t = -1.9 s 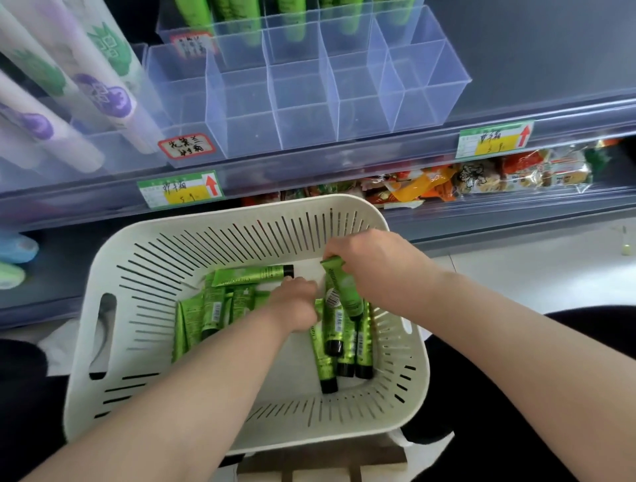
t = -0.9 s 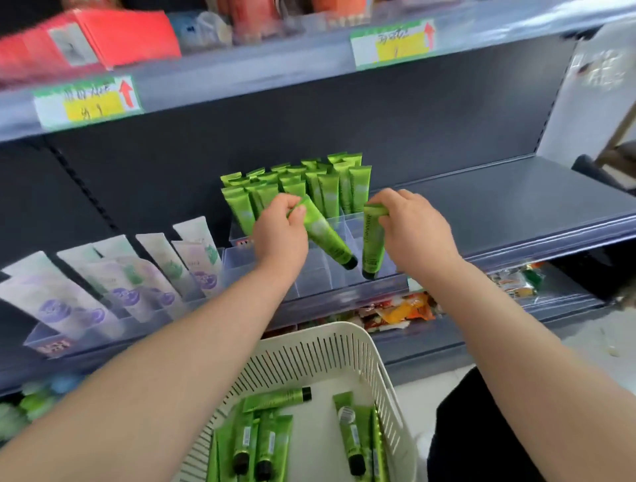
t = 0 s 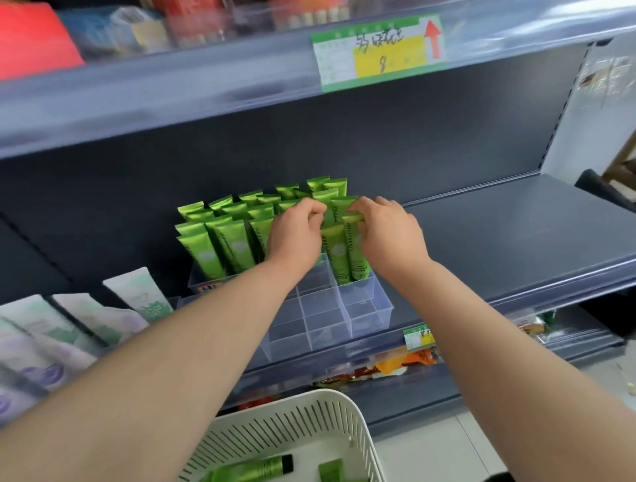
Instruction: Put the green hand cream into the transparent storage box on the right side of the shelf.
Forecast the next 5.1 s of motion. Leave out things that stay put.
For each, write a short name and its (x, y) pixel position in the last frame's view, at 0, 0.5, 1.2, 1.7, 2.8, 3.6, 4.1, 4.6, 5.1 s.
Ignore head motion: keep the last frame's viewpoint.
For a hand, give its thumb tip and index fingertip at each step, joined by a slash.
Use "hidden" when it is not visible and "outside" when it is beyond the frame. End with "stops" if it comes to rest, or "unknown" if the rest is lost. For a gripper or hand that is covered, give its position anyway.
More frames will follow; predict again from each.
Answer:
green hand cream tube: (332, 473) (332, 473) (332, 473) outside outside (312, 358) (344, 285) (322, 263) (311, 267)
green hand cream tube: outside outside outside outside outside (242, 349) (300, 250) (298, 260) (298, 260)
left hand: (315, 213)/(325, 207) (295, 225)/(307, 212) (241, 434)/(257, 418) outside/(215, 471) outside (250, 319)/(235, 302) (292, 228)/(291, 212) (267, 245)/(264, 220) (254, 290)/(267, 272)
right hand: (366, 225)/(351, 201) (372, 238)/(351, 205) (308, 442)/(285, 423) outside/(322, 466) outside (303, 323)/(302, 313) (357, 249)/(349, 243) (327, 225)/(321, 219) (307, 235)/(302, 228)

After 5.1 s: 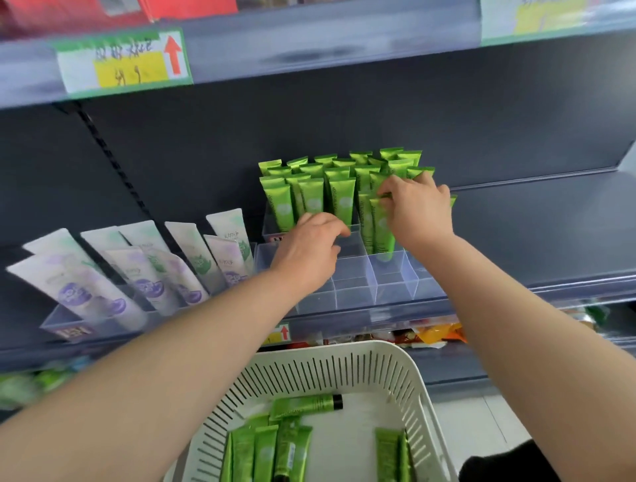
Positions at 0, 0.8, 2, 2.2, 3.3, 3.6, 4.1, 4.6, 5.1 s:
green hand cream tube: (286, 449) (286, 449) (307, 433) (329, 442) (362, 355) (395, 269) (388, 252) (363, 225) (348, 235)
green hand cream tube: outside outside outside outside (323, 370) (337, 245) (340, 222) (333, 227) (333, 227)
left hand: (336, 240)/(347, 227) (290, 372)/(306, 361) (253, 422)/(261, 410) (259, 433)/(266, 413) (327, 355)/(322, 345) (328, 224)/(330, 205) (331, 203)/(336, 189) (305, 236)/(321, 215) (290, 265)/(314, 255)
right hand: (389, 196)/(383, 190) (342, 356)/(331, 344) (321, 459)/(307, 417) (316, 441)/(328, 445) (363, 345)/(358, 327) (406, 249)/(399, 229) (400, 236)/(391, 222) (372, 201)/(365, 184) (353, 213)/(341, 196)

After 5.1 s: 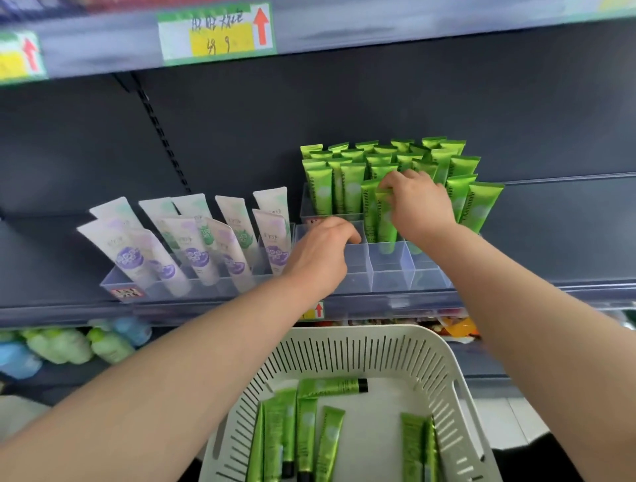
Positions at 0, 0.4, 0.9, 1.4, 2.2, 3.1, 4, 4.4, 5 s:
green hand cream tube: (329, 444) (329, 444) (329, 444) (333, 476) (379, 425) (380, 373) (396, 234) (378, 223) (350, 211)
green hand cream tube: (306, 437) (306, 437) (306, 437) (306, 437) (324, 456) (342, 382) (340, 213) stops
left hand: (332, 244)/(356, 235) (317, 298)/(344, 290) (291, 408)/(305, 386) (290, 403)/(302, 384) (315, 443)/(323, 434) (347, 365)/(348, 356) (339, 190)/(345, 179) (319, 192)/(332, 169) (309, 279)/(329, 267)
right hand: (396, 197)/(385, 180) (391, 249)/(371, 228) (348, 413)/(331, 393) (331, 459)/(331, 425) (376, 409)/(365, 397) (380, 356)/(367, 342) (407, 213)/(398, 198) (383, 192)/(374, 175) (351, 184)/(343, 166)

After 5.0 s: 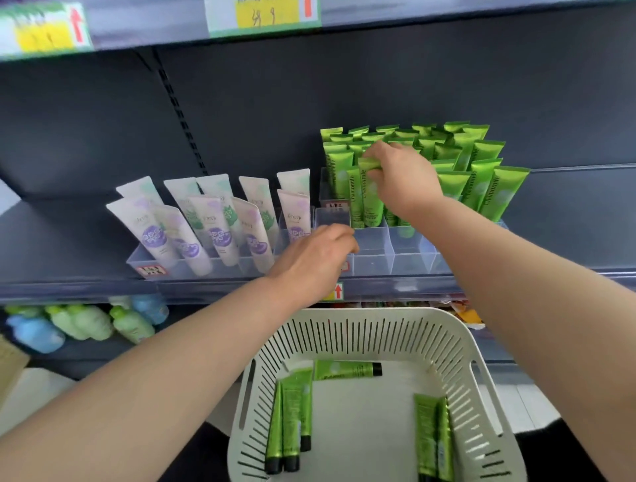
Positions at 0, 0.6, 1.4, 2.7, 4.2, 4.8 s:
green hand cream tube: (372, 194) (367, 210) stops
green hand cream tube: (347, 370) (347, 370) (339, 367) (360, 384) (381, 196) (330, 200)
green hand cream tube: (291, 423) (291, 423) (296, 386) (321, 380) (331, 201) (318, 189)
left hand: (331, 260)/(352, 248) (332, 279)/(348, 267) (301, 419)/(298, 395) (321, 372)/(321, 357) (317, 171)/(331, 158) (306, 177)/(310, 167)
right hand: (376, 166)/(368, 148) (382, 215)/(370, 199) (372, 383)/(359, 367) (353, 387)/(364, 376) (388, 172)/(387, 148) (331, 179)/(328, 162)

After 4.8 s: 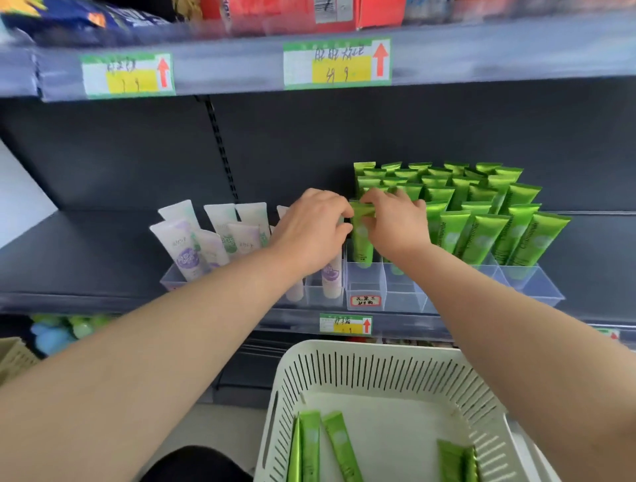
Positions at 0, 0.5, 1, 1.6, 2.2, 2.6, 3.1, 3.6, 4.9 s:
green hand cream tube: (343, 447) (343, 447) (343, 447) (345, 452) (359, 462) (372, 476) outside (408, 460) (538, 264)
green hand cream tube: (310, 447) (310, 447) (310, 447) outside (323, 453) outside outside (369, 443) (502, 267)
left hand: (348, 213)/(352, 203) (360, 231)/(366, 214) (351, 358)/(357, 345) (316, 426)/(322, 410) (330, 467)/(332, 453) (351, 475)/(352, 457) (341, 455)/(338, 442) (365, 440)/(365, 437) (512, 232)/(516, 232)
right hand: (368, 215)/(365, 197) (384, 222)/(378, 201) (409, 366)/(393, 341) (370, 481)/(339, 437) (379, 456)/(377, 440) (368, 451)/(385, 410) (392, 467)/(386, 437) (411, 429)/(399, 418) (568, 248)/(555, 224)

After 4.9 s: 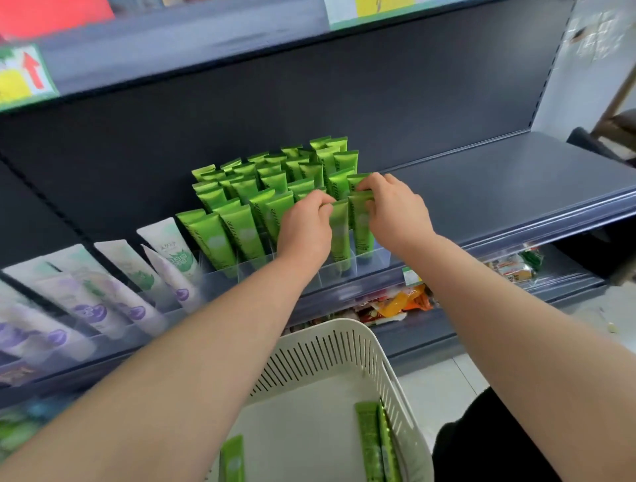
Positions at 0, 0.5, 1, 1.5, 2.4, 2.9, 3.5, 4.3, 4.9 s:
green hand cream tube: (370, 440) (370, 440) (370, 440) (370, 440) outside outside outside (263, 345) (237, 248)
green hand cream tube: (388, 442) (388, 442) (388, 442) (383, 463) (348, 477) (331, 468) (337, 441) (305, 315) (292, 243)
left hand: (324, 201)/(332, 199) (306, 220)/(309, 208) (291, 371)/(288, 351) (277, 429)/(280, 408) (275, 472)/(285, 444) (286, 456)/(291, 450) (311, 466)/(294, 434) (255, 330)/(255, 320) (217, 230)/(217, 212)
right hand: (374, 201)/(362, 183) (363, 219)/(349, 196) (332, 386)/(329, 368) (356, 450)/(353, 434) (323, 453)/(318, 438) (317, 434)/(320, 422) (332, 413)/(330, 400) (312, 298)/(301, 275) (301, 223)/(283, 204)

